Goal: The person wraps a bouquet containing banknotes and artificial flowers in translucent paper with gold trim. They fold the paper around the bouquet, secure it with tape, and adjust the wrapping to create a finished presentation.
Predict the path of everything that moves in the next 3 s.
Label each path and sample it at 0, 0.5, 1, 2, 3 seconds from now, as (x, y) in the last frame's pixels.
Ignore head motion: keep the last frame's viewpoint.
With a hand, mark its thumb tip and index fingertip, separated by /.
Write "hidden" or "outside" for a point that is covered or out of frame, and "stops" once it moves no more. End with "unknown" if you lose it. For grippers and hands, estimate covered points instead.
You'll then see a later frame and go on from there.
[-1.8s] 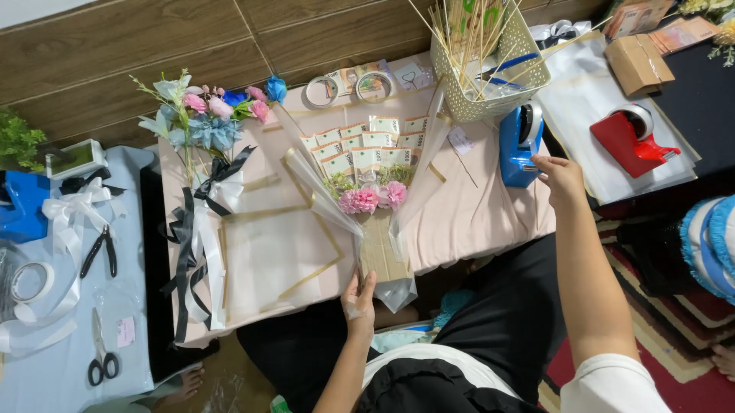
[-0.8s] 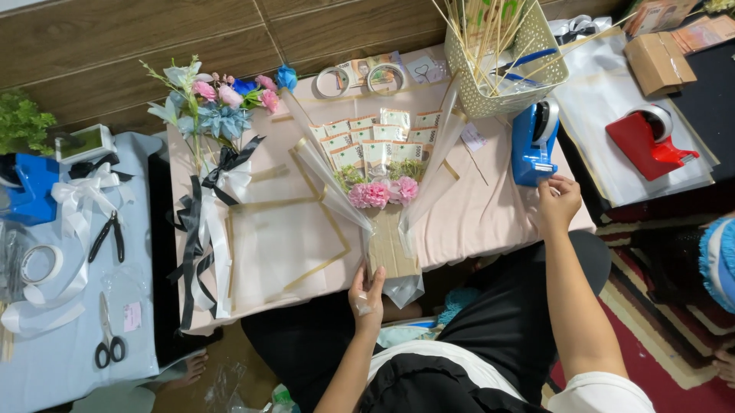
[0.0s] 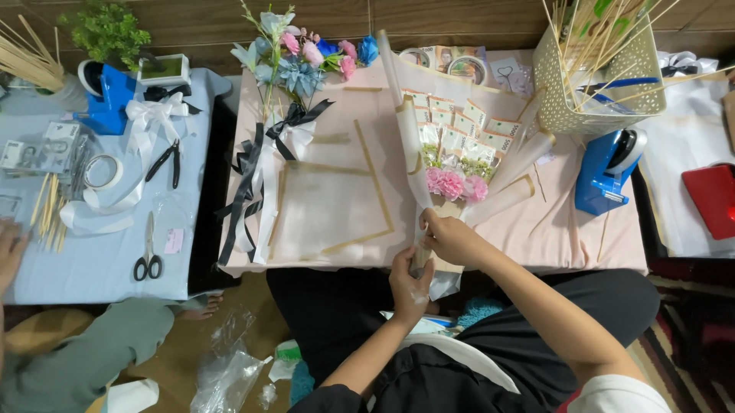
banknote and flower bouquet: (455, 170) (456, 168) (458, 168) (457, 168) (439, 170)
right hand: (425, 241)/(427, 229) (417, 241)/(415, 227) (407, 242)/(413, 229) (413, 238)/(414, 228) (461, 245)/(470, 242)

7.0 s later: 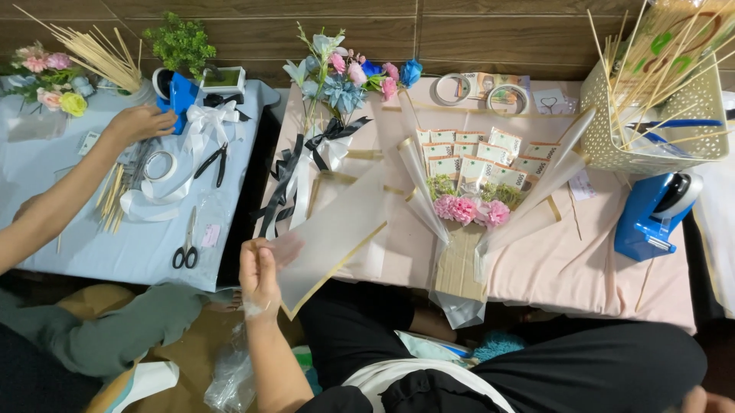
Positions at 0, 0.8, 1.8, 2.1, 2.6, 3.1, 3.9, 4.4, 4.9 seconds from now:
translucent gold-trimmed paper sheet: (328, 239) (444, 306) (444, 290) (447, 290) (450, 288) (456, 295) stops
left hand: (265, 252)/(273, 248) (375, 250)/(382, 253) (451, 268)/(441, 244) (452, 262)/(440, 244) (463, 250)/(440, 241) (451, 239)/(444, 243) (446, 236)/(445, 247) stops
right hand: (633, 342)/(634, 352) (521, 302)/(536, 273) (505, 285)/(499, 267) (492, 278)/(494, 262) (488, 272)/(497, 258) (492, 271)/(502, 258) (490, 264)/(497, 258) (496, 258)/(499, 252) (483, 259)/(495, 252)

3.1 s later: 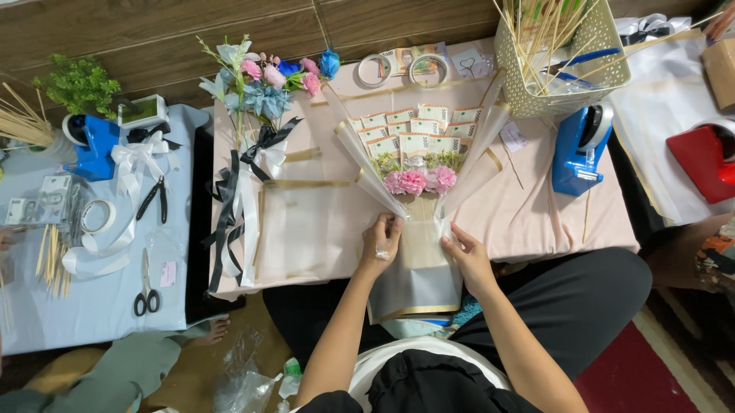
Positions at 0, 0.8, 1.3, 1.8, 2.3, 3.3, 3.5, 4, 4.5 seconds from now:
left hand: (398, 217)/(395, 223) (395, 215)/(397, 226) (393, 213)/(397, 224) (392, 214)/(396, 226) (394, 218)/(398, 230) (388, 215)/(400, 233) (383, 213)/(399, 231) (379, 217)/(395, 230) (376, 222)/(392, 236)
right hand: (442, 238)/(452, 223) (438, 232)/(446, 225) (436, 225)/(442, 218) (428, 229)/(442, 219) (427, 231)/(440, 222) (428, 240)/(431, 231) (428, 242)/(428, 234) (414, 245)/(417, 234) (421, 244)/(420, 236)

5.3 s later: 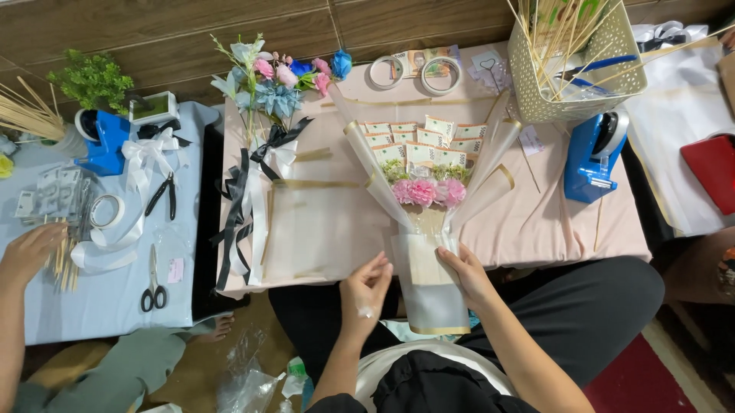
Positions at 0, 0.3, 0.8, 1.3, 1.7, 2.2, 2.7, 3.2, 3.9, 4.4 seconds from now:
banknote and flower bouquet: (425, 174) (420, 177) (415, 173) (409, 172) (408, 175) (408, 178) stops
translucent gold-trimmed paper sheet: (431, 283) (428, 287) (424, 290) (426, 293) (423, 297) stops
left hand: (391, 268)/(385, 256) (417, 271)/(396, 249) (422, 251)/(398, 238) (426, 255)/(410, 251) (420, 258)/(403, 238) (421, 264)/(405, 233) (424, 268)/(410, 237) (430, 275)/(415, 242) (434, 282)/(419, 246) (434, 281)/(414, 244)
right hand: (438, 246)/(435, 239) (430, 251)/(431, 237) (422, 256)/(442, 219) (452, 249)/(439, 251) (449, 250)/(449, 266) (451, 250)/(450, 266) (454, 249)/(448, 263) (453, 249)/(442, 264) (431, 260)/(428, 258) (434, 261)/(434, 262)

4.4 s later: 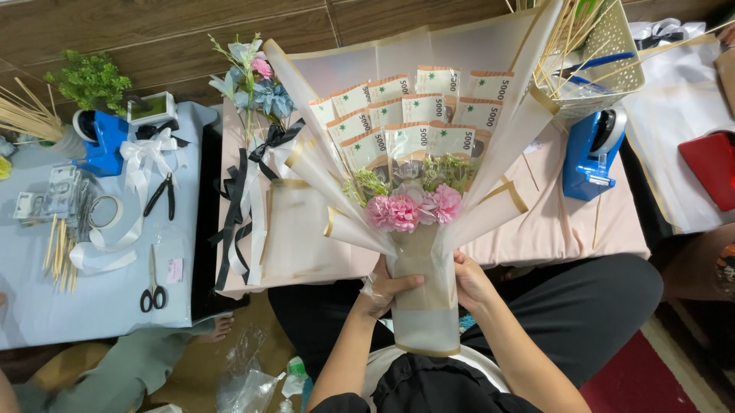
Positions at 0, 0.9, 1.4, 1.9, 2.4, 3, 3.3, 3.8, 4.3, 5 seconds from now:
translucent gold-trimmed paper sheet: (425, 298) (424, 297) (424, 297) (422, 297) (423, 299) (427, 296) (428, 295) (429, 297) (449, 312) (455, 310)
left hand: (434, 277)/(414, 241) (428, 267)/(407, 238) (384, 244)/(418, 245) (393, 239)/(420, 247) (399, 239)/(415, 243) (396, 246)/(398, 242) (429, 260)/(404, 238) (431, 258)/(420, 244) (432, 282)/(444, 254) (429, 278)/(428, 278)
right hand: (433, 258)/(434, 259) (416, 272)/(429, 260) (416, 269)/(426, 260) (422, 268)/(429, 254) (423, 271)/(437, 257) (425, 268)/(440, 258) (418, 264)/(435, 251) (451, 253)/(440, 259) (462, 262)/(434, 254) (463, 280)/(421, 254)

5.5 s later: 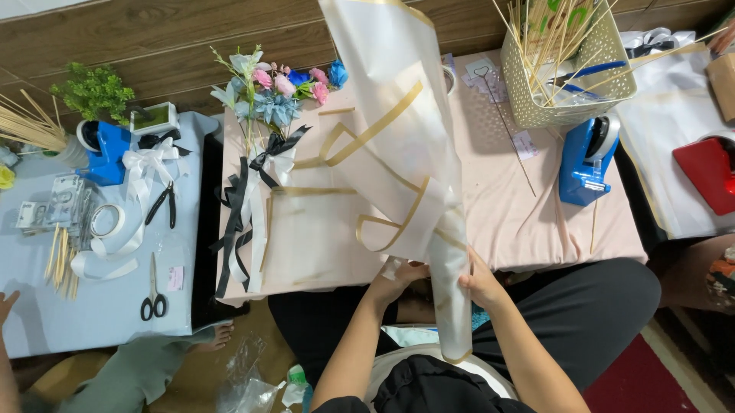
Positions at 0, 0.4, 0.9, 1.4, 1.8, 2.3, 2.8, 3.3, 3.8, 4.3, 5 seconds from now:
banknote and flower bouquet: (413, 178) (422, 163) (411, 173) stops
translucent gold-trimmed paper sheet: (451, 301) (444, 282) (423, 276) (417, 271) stops
left hand: (459, 263)/(443, 254) (404, 244)/(420, 238) (410, 243)/(401, 241) (411, 242)/(398, 240) (411, 240)/(397, 239) (412, 240)/(396, 239) (410, 238)/(395, 239) (411, 237)/(397, 239) (410, 237)/(397, 240) (406, 242)/(399, 241) (408, 245)/(395, 242)
right hand: (453, 278)/(444, 232) (430, 258)/(458, 221) (398, 253)/(442, 220) (422, 244)/(430, 214) (420, 252)/(419, 224) (418, 258)/(414, 230) (424, 253)/(422, 224) (423, 253)/(439, 224) (417, 260)/(418, 231) (416, 260)/(411, 233) (413, 261)/(410, 236)

